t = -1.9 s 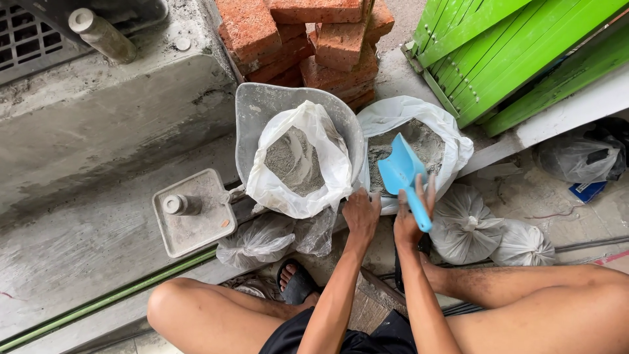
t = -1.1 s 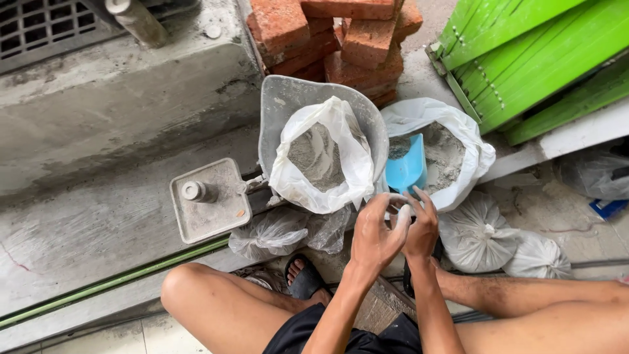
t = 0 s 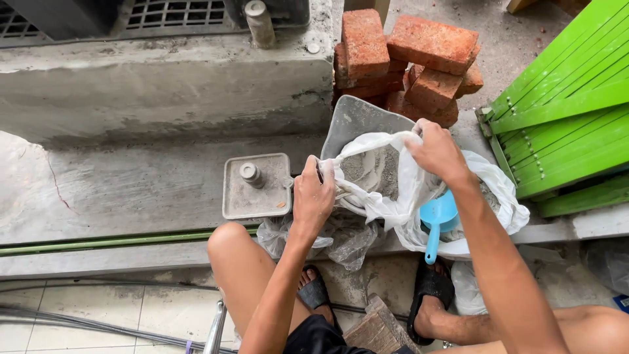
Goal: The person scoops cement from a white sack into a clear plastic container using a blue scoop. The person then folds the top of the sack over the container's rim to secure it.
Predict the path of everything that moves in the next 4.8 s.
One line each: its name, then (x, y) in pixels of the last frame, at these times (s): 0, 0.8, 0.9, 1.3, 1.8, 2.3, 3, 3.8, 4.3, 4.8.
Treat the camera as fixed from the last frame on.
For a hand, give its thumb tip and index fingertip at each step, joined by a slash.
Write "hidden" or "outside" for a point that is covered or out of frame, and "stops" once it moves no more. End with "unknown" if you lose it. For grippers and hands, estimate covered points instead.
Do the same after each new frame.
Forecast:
small white plastic bag of cement with loop handles: (378, 175) (387, 155) (387, 158) (385, 168) (376, 166) (375, 170) (386, 169) (382, 170) (383, 171) (388, 172)
left hand: (327, 163)/(323, 168) (321, 117)/(309, 135) (330, 132)/(320, 147) (358, 147)/(348, 160) (351, 132)/(341, 144) (355, 127)/(352, 147) (367, 126)/(377, 117) (404, 154)/(408, 141) (386, 127)/(388, 132) (366, 125)/(391, 134)
right hand: (405, 140)/(414, 140) (462, 124)/(450, 115) (446, 131)/(444, 118) (416, 146)/(408, 118) (392, 157)/(394, 98) (377, 147)/(383, 146) (423, 102)/(411, 118) (387, 124)/(410, 134) (371, 172)/(381, 115) (416, 123)/(397, 139)

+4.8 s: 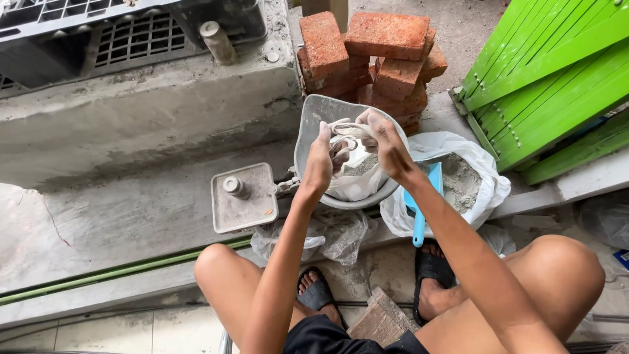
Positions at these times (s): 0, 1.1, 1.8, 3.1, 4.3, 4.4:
left hand: (325, 124)/(353, 129) (367, 145)/(352, 146) (347, 128)/(334, 137) (353, 163)/(346, 155) (357, 166)/(344, 148) (354, 168)/(347, 161)
right hand: (367, 115)/(354, 133) (367, 125)/(374, 125) (347, 152)/(352, 137) (369, 159)/(372, 155) (374, 152)/(379, 146) (360, 158)/(366, 151)

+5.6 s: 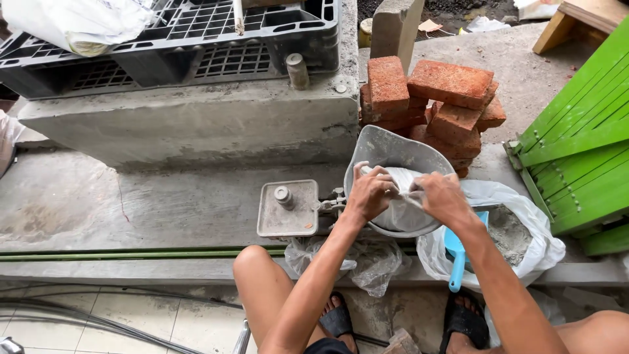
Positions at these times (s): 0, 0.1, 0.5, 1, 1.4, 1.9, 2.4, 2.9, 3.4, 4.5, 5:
left hand: (396, 193)/(395, 197) (397, 193)/(394, 196) (402, 189)/(397, 188) (407, 185)/(397, 181) (391, 179)/(389, 179) (409, 177)/(401, 171) (381, 171)/(378, 169) (400, 192)/(388, 187) (362, 170)/(360, 169) (394, 219)/(391, 208) (394, 227)/(398, 172)
right hand: (416, 196)/(413, 191) (420, 192)/(423, 187) (407, 192)/(413, 190) (411, 195)/(410, 185) (415, 180)/(417, 178) (409, 174)/(420, 181) (420, 168)/(429, 171) (408, 192)/(415, 185) (440, 159)/(448, 152) (443, 206)/(446, 200) (421, 190)/(415, 176)

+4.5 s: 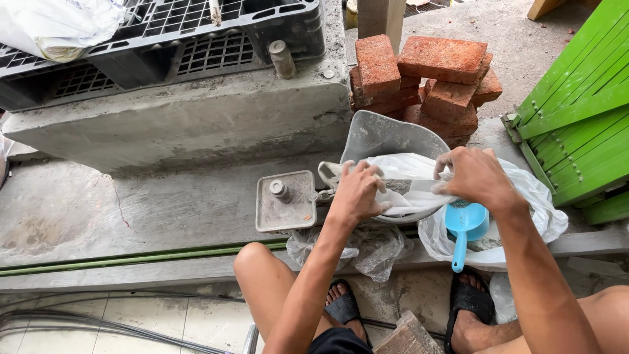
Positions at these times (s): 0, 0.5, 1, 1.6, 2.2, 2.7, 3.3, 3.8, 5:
small white plastic bag of cement with loop handles: (398, 185) (391, 179) (393, 178) (398, 188) (394, 188) (391, 180) (390, 174) (393, 175) (395, 187)
left hand: (388, 205)/(384, 195) (388, 214)/(389, 158) (375, 192)/(355, 168) (374, 223)/(345, 180) (353, 189)/(338, 178) (350, 165)/(332, 154) (354, 153)/(347, 157) (341, 165)/(333, 161) (351, 212)/(342, 218)
right hand: (436, 189)/(439, 183) (413, 174)/(405, 161) (420, 182)/(417, 152) (444, 212)/(442, 160) (435, 164)/(447, 155) (427, 139)/(433, 137) (423, 138)/(424, 141) (441, 140)/(444, 135) (443, 181)/(469, 189)

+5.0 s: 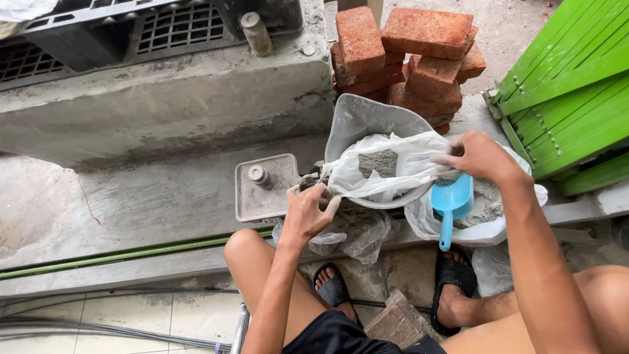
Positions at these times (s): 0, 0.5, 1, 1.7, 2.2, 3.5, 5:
blue plastic scoop: (450, 199) (450, 199) (450, 199) (450, 199) (450, 199) (486, 203) (508, 205)
left hand: (339, 198)/(329, 205) (375, 172)/(375, 155) (356, 196)/(341, 134) (358, 210)/(340, 149) (353, 209)/(343, 159) (450, 211)/(432, 191) (448, 219)/(444, 197)
right hand: (431, 162)/(457, 168) (404, 171)/(400, 155) (415, 189)/(415, 124) (422, 206)/(421, 133) (414, 188)/(421, 142) (490, 220)/(510, 218) (505, 224)/(520, 230)

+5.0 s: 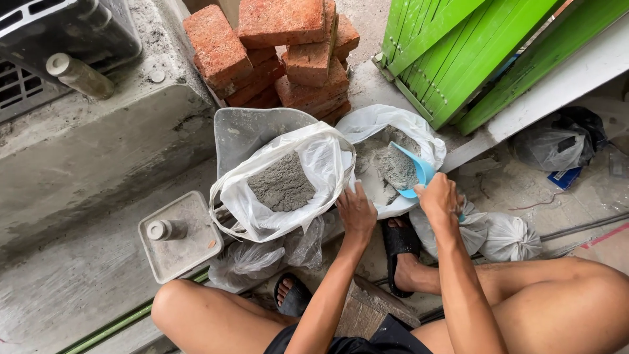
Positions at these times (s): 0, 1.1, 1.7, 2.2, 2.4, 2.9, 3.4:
blue plastic scoop: (413, 171) (413, 170) (351, 163) (299, 170) (298, 174) (297, 170) (291, 171)
left hand: (369, 201)/(357, 182) (367, 207)/(370, 200) (240, 206)/(248, 183) (229, 187)/(228, 167) (236, 184)/(229, 165) (236, 181)/(228, 156) (227, 182)/(222, 157)
right hand: (418, 188)/(432, 187) (442, 187)/(441, 200) (384, 166)/(397, 181) (318, 196)/(341, 184) (319, 196)/(341, 186) (315, 189)/(335, 178) (310, 194)/(326, 183)

